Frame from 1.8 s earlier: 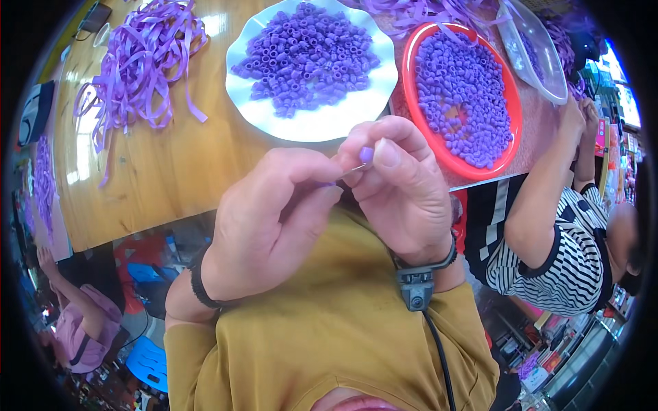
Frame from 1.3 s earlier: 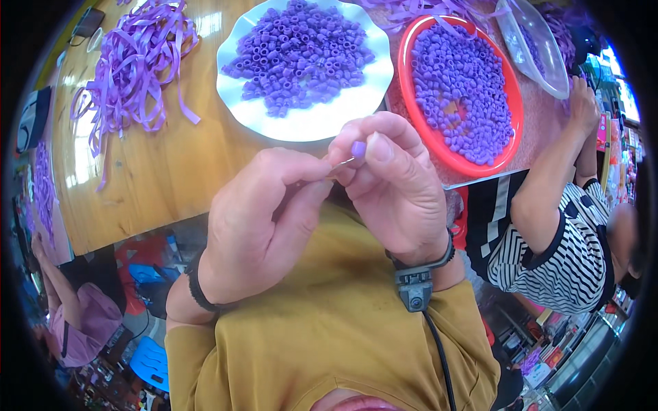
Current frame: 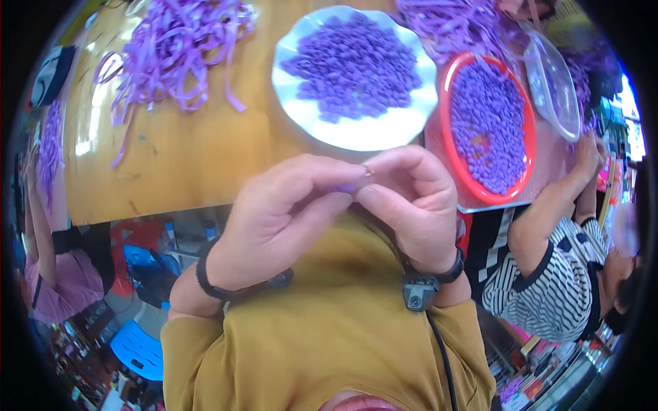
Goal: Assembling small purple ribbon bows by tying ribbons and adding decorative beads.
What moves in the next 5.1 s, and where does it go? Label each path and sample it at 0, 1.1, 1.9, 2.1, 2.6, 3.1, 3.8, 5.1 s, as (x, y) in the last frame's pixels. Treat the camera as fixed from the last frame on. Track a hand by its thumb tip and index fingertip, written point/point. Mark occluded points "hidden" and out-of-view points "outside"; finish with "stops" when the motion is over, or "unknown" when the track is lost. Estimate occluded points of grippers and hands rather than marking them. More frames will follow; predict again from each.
thin metal threading needle: (365, 175) (293, 200) (285, 194) (285, 192) hidden hidden (296, 205) hidden
purple bead: (344, 189) (272, 213) (265, 206) (265, 204) hidden hidden hidden hidden
small purple bead: hidden hidden (348, 162) (318, 172) (311, 177) (302, 183) (308, 197) (304, 213)
left hand: (334, 202)/(354, 171) (272, 217)/(279, 193) (266, 213)/(262, 194) (268, 210)/(268, 191) (289, 192)/(296, 164) (274, 192)/(287, 163) (275, 210)/(282, 202) (278, 219)/(293, 211)
right hand: (367, 192)/(370, 161) (293, 227)/(281, 190) (365, 153)/(338, 159) (339, 165)/(312, 168) (311, 169)/(290, 189) (285, 193)/(271, 176) (318, 191)/(315, 185) (324, 209)/(319, 203)

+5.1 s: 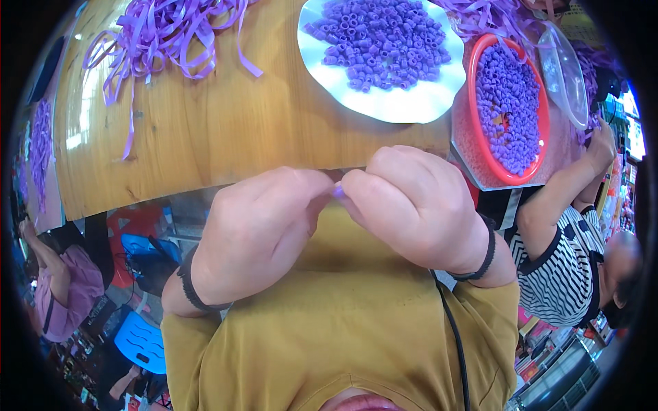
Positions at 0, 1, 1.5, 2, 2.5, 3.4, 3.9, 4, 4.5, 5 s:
thin metal threading needle: hidden (339, 174) (369, 188) (371, 191) hidden hidden hidden hidden (218, 171) (225, 175)
purple bead: hidden (322, 180) (351, 196) (344, 192) (339, 189) (239, 193) (216, 195) (208, 191) (213, 178) (218, 182)
small purple bead: (338, 191) (385, 160) (388, 183) (385, 185) (319, 187) (243, 191) (219, 194) (211, 189) (215, 176) (221, 180)
purple satin ribbon: (239, 43) (239, 43) (239, 43) (239, 43) (239, 43) (231, 13) (236, 30) (220, 40) (220, 67) (225, 71)
left hand: (306, 199)/(326, 189) (309, 191)/(325, 163) (343, 199)/(357, 181) (345, 202)/(356, 188) (336, 199)/(353, 166) (234, 204)/(242, 185) (213, 206)/(218, 185) (205, 202)/(212, 180) (211, 187)/(212, 170) (213, 189)/(215, 149)
right hand: (359, 187)/(358, 180) (396, 156)/(369, 114) (406, 171)/(389, 149) (401, 178)/(383, 157) (365, 186)/(358, 146) (252, 61)/(226, 52) (245, 87)/(246, 79) (232, 102)/(239, 95) (230, 139)/(240, 135) (236, 149)/(241, 146)

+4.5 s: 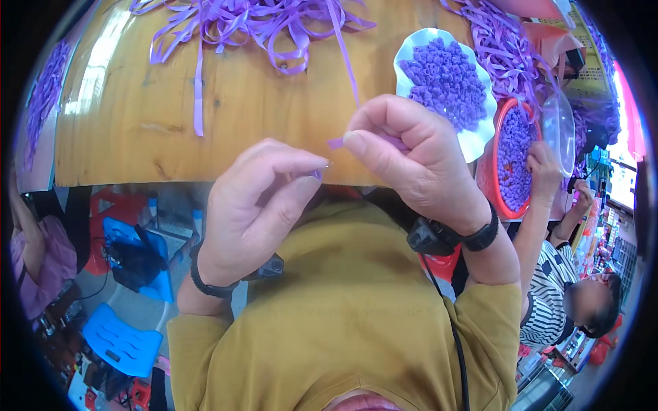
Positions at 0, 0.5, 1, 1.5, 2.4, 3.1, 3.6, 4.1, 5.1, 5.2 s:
thin metal threading needle: (323, 169) (333, 175) (332, 171) (330, 167) (328, 171) hidden hidden (310, 219) (313, 251) (307, 246)
purple bead: (316, 175) (323, 180) (323, 177) (320, 174) (319, 174) (322, 203) hidden hidden (325, 248) (319, 243)
small purple bead: (319, 173) (327, 179) (326, 175) (323, 172) (323, 173) (334, 201) hidden hidden (334, 247) (325, 241)
purple satin ribbon: (350, 72) (355, 78) (355, 78) (347, 87) (353, 98) (358, 106) (351, 120) (351, 120) (354, 131) (360, 131)
left hand: (308, 183)/(318, 166) (317, 185)/(325, 147) (312, 185)/(332, 152) (307, 182)/(330, 159) (316, 183)/(317, 159) (314, 211)/(300, 211) (308, 230)/(294, 228) (292, 231)/(291, 226) (306, 262)/(295, 261) (296, 257)/(291, 255)
right hand: (352, 142)/(352, 141) (356, 153)/(351, 151) (356, 156)/(352, 153) (355, 158)/(349, 154) (349, 182)/(346, 172) (340, 222)/(335, 189) (331, 236)/(325, 221) (324, 233)/(325, 216) (336, 262)/(345, 240) (342, 257)/(350, 235)

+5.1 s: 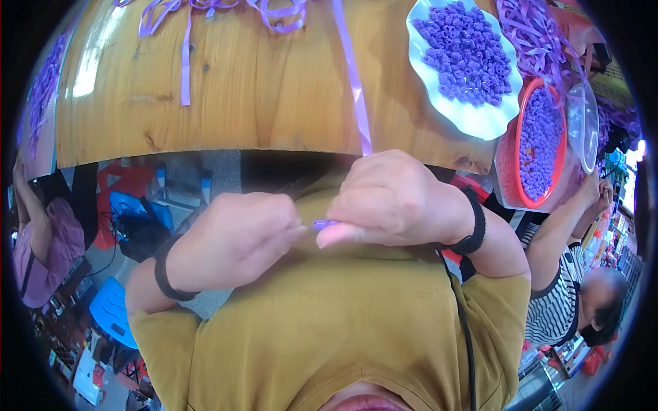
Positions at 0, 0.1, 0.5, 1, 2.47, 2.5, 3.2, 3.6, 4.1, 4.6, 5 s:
thin metal threading needle: (307, 227) (301, 221) (279, 199) (332, 182) (346, 170) (346, 170) (345, 159) stops
purple bead: (320, 225) (314, 218) (267, 198) (319, 185) hidden hidden hidden hidden hidden hidden hidden
small purple bead: (329, 224) (322, 217) (275, 198) (326, 183) hidden hidden hidden hidden hidden hidden hidden
purple satin ribbon: (357, 92) (363, 92) (396, 78) (390, 75) (381, 77) (381, 77) (387, 80) (390, 83) (395, 84) stops
left hand: (299, 240)/(287, 237) (289, 233)/(283, 231) (263, 205)/(261, 204) (308, 197)/(316, 141) (326, 183)/(346, 140) (325, 182)/(346, 140) (323, 176)/(356, 141) (331, 175)/(357, 136) (331, 175)/(357, 136) (331, 172)/(359, 135) (336, 169)/(358, 135)
right hand: (331, 242)/(342, 217) (338, 236)/(349, 212) (377, 181)/(385, 173) (376, 184)/(365, 171) (367, 167)/(371, 156) stops

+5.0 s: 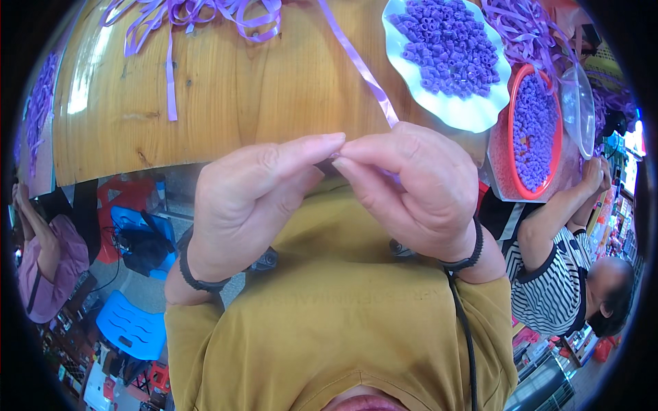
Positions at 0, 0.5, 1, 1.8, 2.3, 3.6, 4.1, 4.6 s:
thin metal threading needle: (323, 162) (325, 162) (313, 176) (296, 197) (159, 157) hidden hidden hidden
purple satin ribbon: (372, 84) (388, 87) (372, 88) (367, 83) (368, 47) (531, 24) (361, 147) (496, 24)
left hand: (314, 174)/(334, 139) (316, 170)/(331, 140) (302, 182)/(289, 177) (285, 205)/(270, 214) (156, 169)/(155, 182) (174, 165)/(185, 158) (257, 80)/(276, 28) (330, 12)/(324, 24)
right hand: (347, 159)/(353, 150) (348, 167)/(347, 154) (343, 180)/(345, 163) (349, 195)/(345, 178) (458, 32)/(442, 21) unknown

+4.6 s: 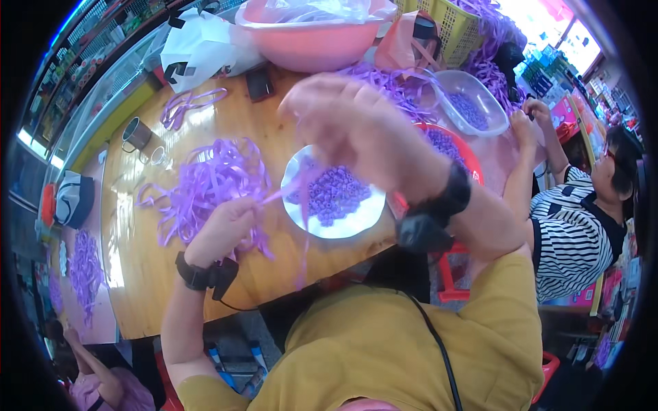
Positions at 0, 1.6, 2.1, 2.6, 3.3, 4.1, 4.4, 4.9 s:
left hand: (258, 215)/(260, 221) (204, 301)/(204, 306) (210, 295)/(208, 303) (203, 289)/(199, 293) (207, 290)/(202, 293) stops
right hand: (302, 105)/(288, 110) (409, 209)/(391, 191) (389, 285)/(385, 279) (410, 252)/(406, 249) (345, 254)/(343, 250) (348, 256)/(345, 254) (345, 256)/(342, 254) (340, 247)/(336, 243)

